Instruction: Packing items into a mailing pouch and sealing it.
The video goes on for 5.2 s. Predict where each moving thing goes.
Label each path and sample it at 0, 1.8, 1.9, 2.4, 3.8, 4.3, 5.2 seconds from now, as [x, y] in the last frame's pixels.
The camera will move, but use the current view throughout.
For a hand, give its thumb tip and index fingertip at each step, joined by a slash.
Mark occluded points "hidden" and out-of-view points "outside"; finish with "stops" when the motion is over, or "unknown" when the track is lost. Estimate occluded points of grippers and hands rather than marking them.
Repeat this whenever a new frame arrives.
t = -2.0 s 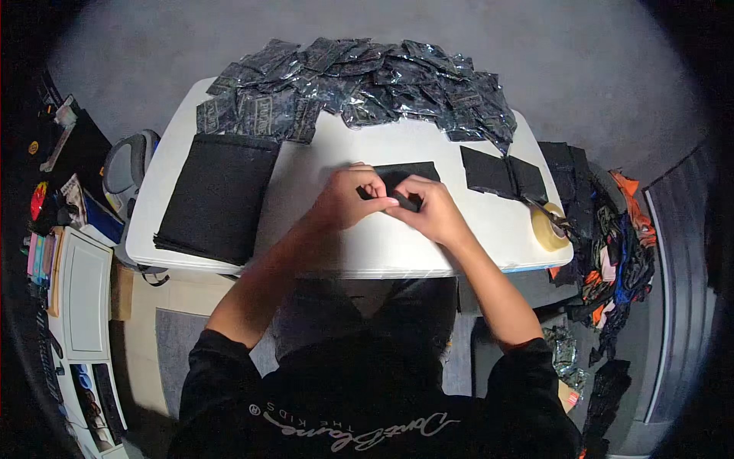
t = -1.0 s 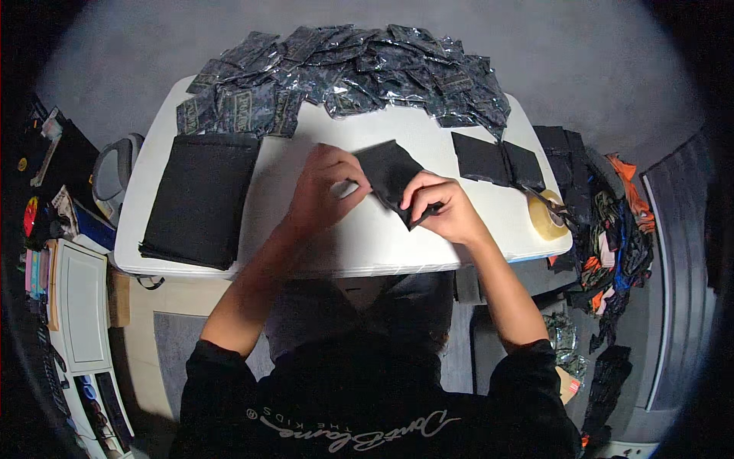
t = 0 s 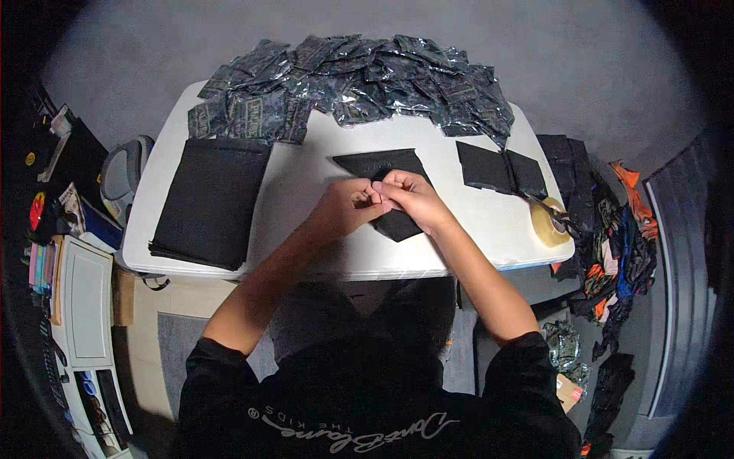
left hand: [386, 209]/[375, 208] [377, 200]/[365, 201] [377, 200]/[364, 201] [377, 197]/[369, 201] [368, 186]/[357, 187] [375, 212]/[375, 208] [376, 212]/[377, 208]
right hand: [376, 184]/[379, 194] [381, 192]/[377, 195] [381, 192]/[378, 196] [381, 194]/[378, 196] [373, 232]/[379, 210] [384, 212]/[391, 210] [389, 218]/[389, 209]

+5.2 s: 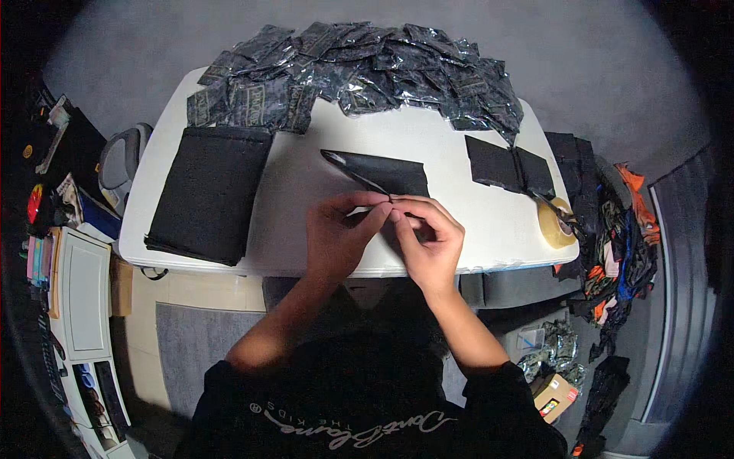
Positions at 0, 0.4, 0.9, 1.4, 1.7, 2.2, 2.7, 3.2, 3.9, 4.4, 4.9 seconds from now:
black plastic mailing pouch: [391, 186] [389, 186] [388, 186] [387, 190] [390, 194] [373, 187] [391, 187] [397, 199] [396, 210] [397, 211] [399, 215]
left hand: [382, 208]/[383, 204] [382, 211]/[384, 207] [384, 210]/[384, 207] [382, 216]/[384, 212] [365, 193]/[366, 199] [390, 222]/[378, 215] [353, 198]/[351, 210] [402, 199]/[386, 208] [407, 216]/[385, 221] [406, 206]/[397, 222] [410, 210]/[401, 224]
right hand: [396, 215]/[396, 205] [396, 216]/[396, 206] [399, 211]/[399, 207] [399, 217]/[401, 207] [403, 214]/[409, 211] [398, 177]/[377, 183] [387, 194]/[380, 167] [405, 219]/[399, 160] [400, 181]/[398, 189] [402, 190]/[402, 194] [408, 195]/[403, 197]

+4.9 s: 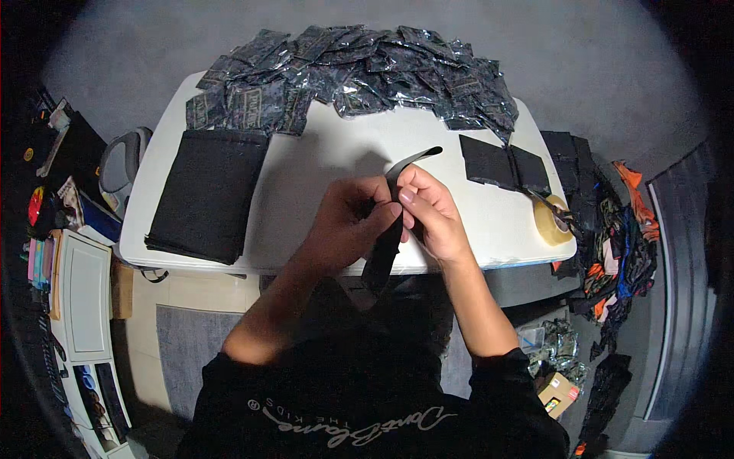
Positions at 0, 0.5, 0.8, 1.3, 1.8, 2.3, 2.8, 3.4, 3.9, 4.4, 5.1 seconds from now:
black plastic mailing pouch: [391, 212] [393, 213] [391, 211] [393, 216] [392, 215] [392, 214] [398, 210] [407, 189] [409, 189] [420, 199] [391, 189]
left hand: [401, 207]/[393, 221] [401, 211]/[389, 224] [407, 226]/[384, 228] [402, 229]/[379, 226] [402, 230]/[381, 226] [404, 229]/[386, 225] [405, 229]/[386, 223] [411, 236]/[389, 209] [407, 245]/[390, 216] [424, 268]/[401, 250] [349, 168]/[360, 153]
right hand: [399, 192]/[395, 195] [398, 196]/[399, 199] [391, 197]/[395, 204] [397, 189]/[395, 204] [397, 191]/[396, 205] [388, 207]/[399, 205] [396, 201]/[404, 196] [417, 204]/[427, 188] [423, 212]/[431, 190] [416, 262]/[431, 229] [425, 177]/[467, 108]

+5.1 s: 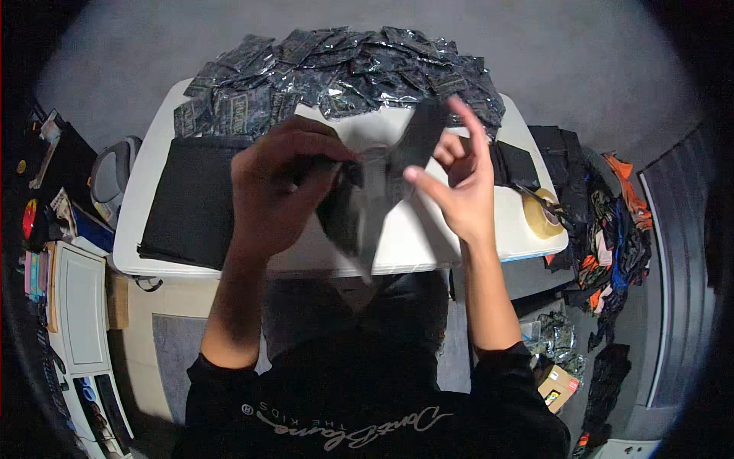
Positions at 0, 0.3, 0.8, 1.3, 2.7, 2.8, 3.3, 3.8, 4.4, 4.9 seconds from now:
black plastic mailing pouch: [373, 189] [380, 174] [401, 185] [376, 203] [373, 220] [373, 222] [394, 228] [360, 181] [328, 142] [380, 176]
left hand: [331, 171]/[340, 156] [332, 157]/[331, 127] [391, 190]/[400, 172] [390, 172]/[383, 171] [399, 165]/[389, 171] [398, 167]/[389, 172] [405, 199]/[407, 150] [318, 135]/[327, 90] [283, 124]/[296, 103] [278, 136]/[265, 125]
right hand: [407, 176]/[446, 106] [421, 163]/[439, 150] [406, 194]/[419, 175] [414, 167]/[441, 153] [402, 183]/[401, 182] [401, 182]/[399, 182] [428, 152]/[416, 153] [420, 154]/[461, 111] [419, 166]/[422, 157] [407, 171]/[420, 172]

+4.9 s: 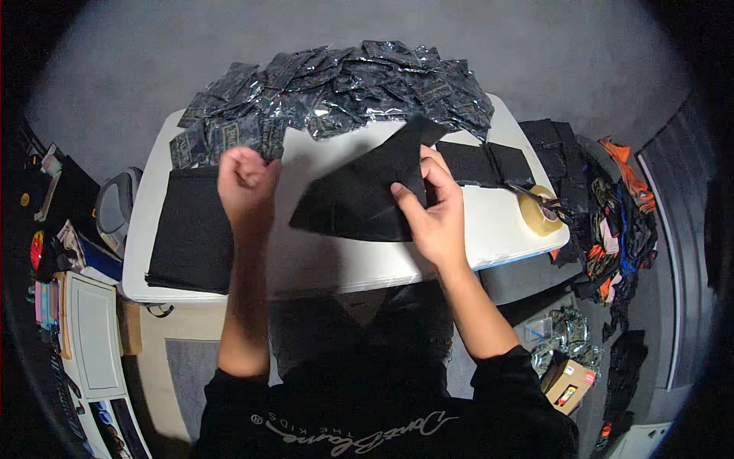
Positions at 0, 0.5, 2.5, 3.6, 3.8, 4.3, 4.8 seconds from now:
black plastic mailing pouch: [367, 193] [374, 199] [378, 201] [373, 181] [372, 180] [376, 177] [381, 178]
left hand: [267, 161]/[254, 152] [383, 206]/[362, 205] [385, 212]/[379, 210] [405, 238]/[395, 209] [397, 228]/[392, 206] [384, 224]/[389, 220] [402, 245]/[404, 228]
right hand: [393, 185]/[406, 185] [382, 206]/[382, 208] [386, 229]/[387, 217] [415, 184]/[392, 149] [406, 198]/[383, 159] [408, 231]/[384, 160] [421, 234]/[392, 160]

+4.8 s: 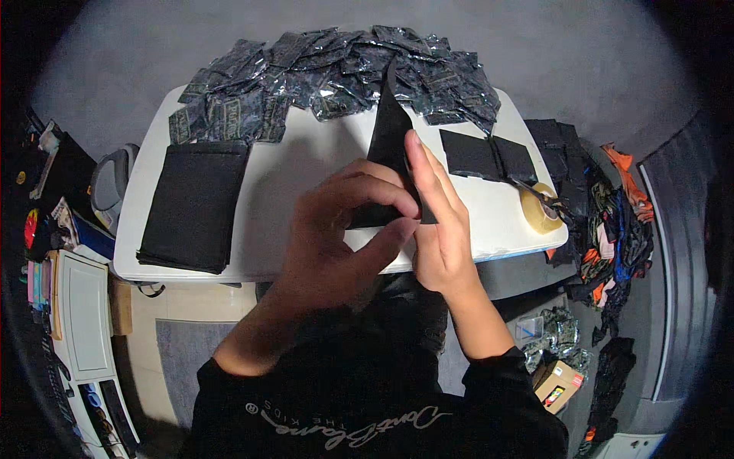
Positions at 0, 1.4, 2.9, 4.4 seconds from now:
black plastic mailing pouch: [390, 158] [376, 189] [371, 184] [359, 181]
left hand: [408, 228]/[412, 210] [394, 200]/[392, 196] [422, 275]/[415, 310] [426, 190]/[433, 200]
right hand: [426, 220]/[403, 140] [400, 209]/[402, 181] [421, 165]/[417, 156] [413, 189]/[425, 179]

